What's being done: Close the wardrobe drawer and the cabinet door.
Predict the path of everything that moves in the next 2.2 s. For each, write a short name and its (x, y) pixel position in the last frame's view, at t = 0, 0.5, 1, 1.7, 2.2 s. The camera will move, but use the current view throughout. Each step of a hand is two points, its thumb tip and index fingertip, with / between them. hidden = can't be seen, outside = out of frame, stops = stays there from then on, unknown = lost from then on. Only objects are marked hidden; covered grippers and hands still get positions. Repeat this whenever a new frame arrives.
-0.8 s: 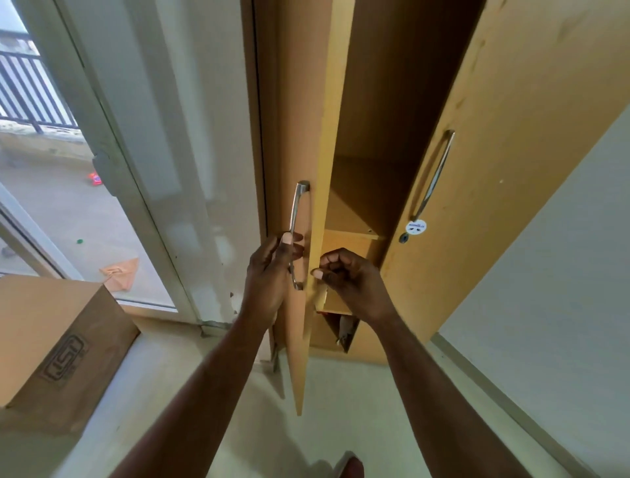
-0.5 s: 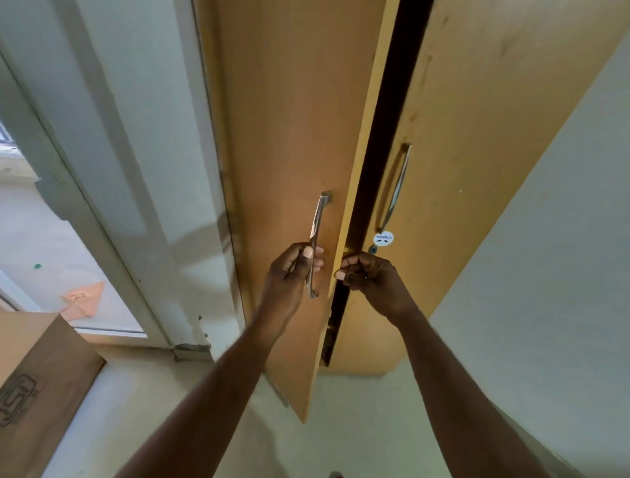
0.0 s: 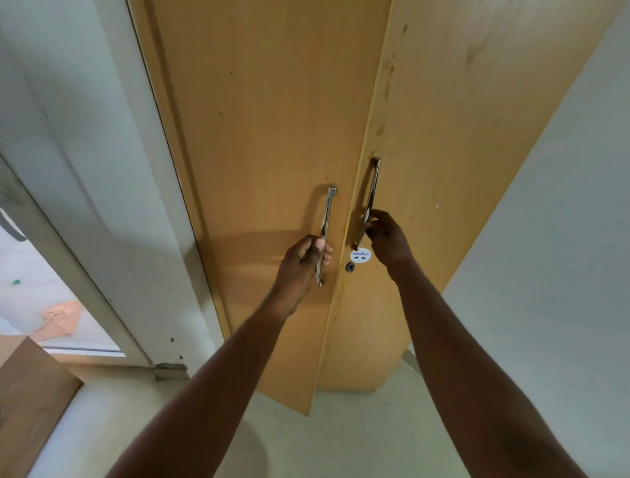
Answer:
wooden wardrobe door with plain metal handle: (276, 192) (274, 191) (277, 184) (269, 171) (269, 171)
left hand: (322, 241)/(331, 254) (329, 229)/(336, 243) (337, 209)/(343, 222) (345, 227)/(326, 237) (394, 277)/(358, 286)
right hand: (365, 224)/(364, 215) (376, 233)/(378, 231) (368, 220)/(371, 221) (385, 235)/(389, 230) (450, 300)/(456, 293)

